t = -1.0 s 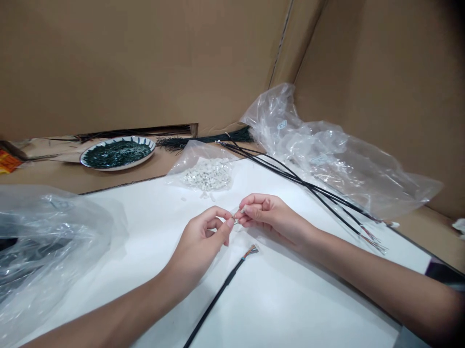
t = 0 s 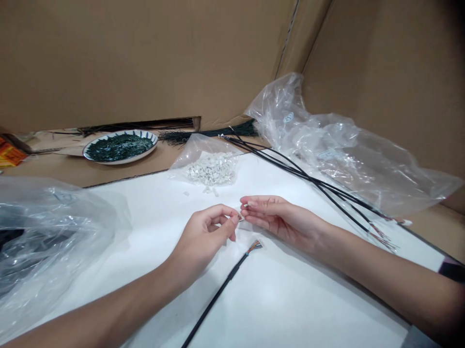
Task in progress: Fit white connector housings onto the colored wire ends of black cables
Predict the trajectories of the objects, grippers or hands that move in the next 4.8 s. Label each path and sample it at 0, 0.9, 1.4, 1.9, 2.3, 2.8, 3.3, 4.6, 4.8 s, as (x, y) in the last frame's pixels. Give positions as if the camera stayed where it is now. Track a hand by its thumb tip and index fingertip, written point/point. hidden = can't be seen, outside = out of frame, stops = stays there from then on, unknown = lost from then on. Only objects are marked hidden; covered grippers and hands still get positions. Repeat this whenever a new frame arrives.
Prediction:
small white connector housing: (245, 206) (240, 218) (242, 219) (242, 219) (242, 218) (240, 217) stops
left hand: (241, 215)/(242, 223) (241, 215)/(242, 236) (240, 218)/(242, 240) (241, 222)/(243, 233) (242, 220)/(239, 229) (240, 217)/(237, 227) (239, 217)/(234, 229) (234, 212)/(235, 225) (236, 212)/(236, 226)
right hand: (250, 206)/(243, 202) (246, 217)/(238, 215) (245, 219)/(242, 219) (245, 217)/(242, 220) stops

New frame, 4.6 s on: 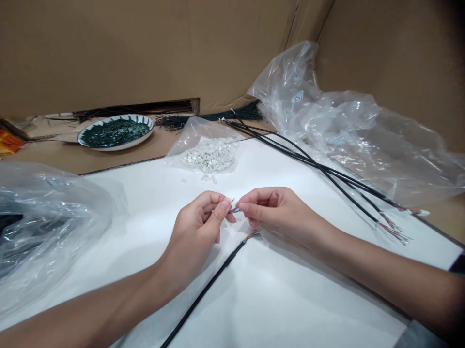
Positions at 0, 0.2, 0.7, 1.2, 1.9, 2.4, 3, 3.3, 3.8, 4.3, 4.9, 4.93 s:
black cable with colored wire ends: (229, 210) (229, 209) (231, 211) (232, 212) (232, 212) (228, 214) (229, 213) (227, 213) (231, 216) (235, 218) stops
small white connector housing: (235, 204) (236, 203) (240, 204) (238, 204) (238, 204) (237, 205) (238, 206) (237, 206) (238, 208) (241, 210) (247, 200) (250, 197)
left hand: (230, 200)/(231, 213) (232, 200)/(233, 214) (232, 203)/(233, 220) (235, 206)/(234, 220) (234, 206)/(231, 219) (233, 207)/(232, 219) (232, 204)/(230, 217) (230, 201)/(230, 217) (232, 205)/(233, 225) (235, 211)/(236, 225) (238, 210)/(240, 219) (238, 210)/(239, 219)
right hand: (239, 206)/(237, 212) (241, 203)/(237, 210) (244, 203)/(237, 204) (243, 204)/(237, 211) (245, 202)/(238, 209) (243, 206)/(238, 212) (242, 207)/(236, 213) (242, 203)/(240, 209) (243, 208)/(238, 212) (245, 209)/(244, 216) (248, 198)/(244, 203) (249, 196)/(244, 200)

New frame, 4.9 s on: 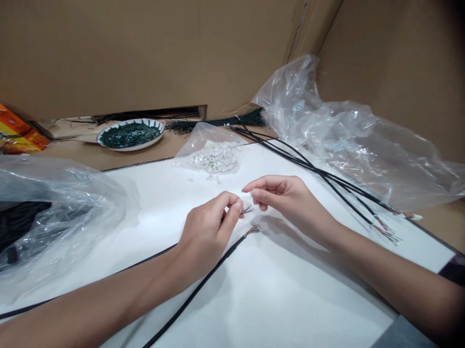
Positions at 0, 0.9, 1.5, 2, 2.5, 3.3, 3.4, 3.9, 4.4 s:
small white connector housing: (251, 194) (245, 193) (244, 197) (244, 198) (244, 198) (239, 200) stops
right hand: (250, 193)/(245, 197) (247, 192)/(241, 195) (247, 196)/(241, 198) (247, 196)/(244, 204) (247, 196)/(242, 205) (243, 201)/(239, 204) (242, 199)/(239, 205) (241, 201)/(238, 209) (240, 201)/(237, 203)

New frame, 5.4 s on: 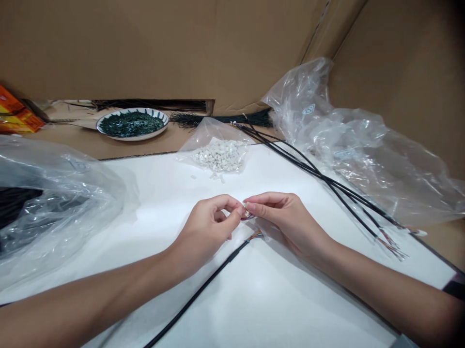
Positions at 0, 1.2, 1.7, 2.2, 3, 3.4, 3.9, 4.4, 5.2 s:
left hand: (247, 208)/(247, 218) (244, 204)/(243, 216) (248, 205)/(245, 217) (241, 208)/(237, 217) (242, 210)/(237, 219) (241, 212)/(236, 220) stops

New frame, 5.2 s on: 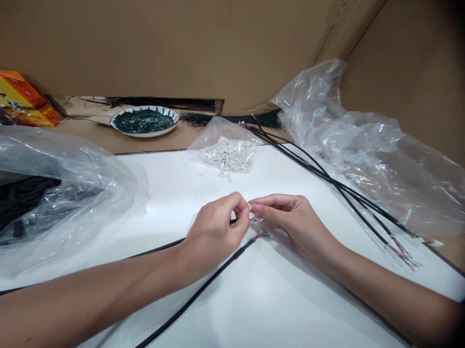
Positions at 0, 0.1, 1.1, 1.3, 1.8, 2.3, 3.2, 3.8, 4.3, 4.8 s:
left hand: (247, 212)/(246, 220) (247, 212)/(246, 221) (256, 204)/(252, 216) (257, 205)/(254, 215) (250, 210)/(248, 216) (250, 209)/(246, 216) (251, 207)/(247, 215) (252, 205)/(250, 214) (251, 206)/(249, 215) (248, 200)/(248, 209)
right hand: (253, 207)/(249, 208) (253, 207)/(248, 208) (260, 200)/(255, 199) (259, 201)/(254, 201) (258, 201)/(255, 202) (259, 201)/(255, 202) (254, 202)/(250, 204) (253, 203)/(249, 204) (251, 206)/(246, 206) (254, 201)/(251, 200)

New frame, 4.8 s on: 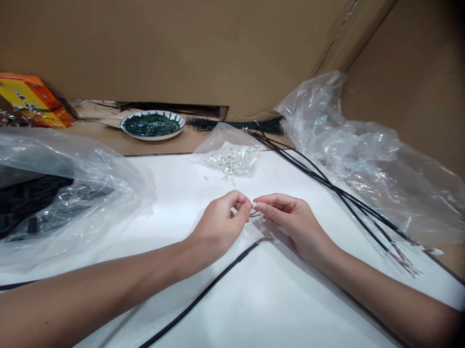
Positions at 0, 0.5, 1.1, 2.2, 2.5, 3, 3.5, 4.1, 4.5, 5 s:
black cable with colored wire ends: (248, 215) (251, 214) (250, 212) (255, 217) (256, 214) (257, 207) stops
small white connector housing: (254, 204) (257, 204) (257, 207) (260, 211) (258, 210) (260, 205) (261, 201) stops
left hand: (252, 203)/(252, 212) (257, 206)/(257, 215) (254, 206)/(254, 217) (264, 214)/(260, 224) (262, 212)/(256, 222) (266, 209)/(257, 218) (262, 203)/(256, 221) (258, 201)/(249, 218) (257, 203)/(247, 215) (259, 205)/(249, 218)
right hand: (259, 205)/(255, 204) (261, 205)/(258, 205) (261, 208)/(252, 206) (260, 207)/(260, 217) (256, 202)/(256, 212) (257, 197)/(257, 206) (260, 192)/(260, 200) (263, 194)/(257, 188) (264, 196)/(260, 195) (265, 199)/(260, 197)

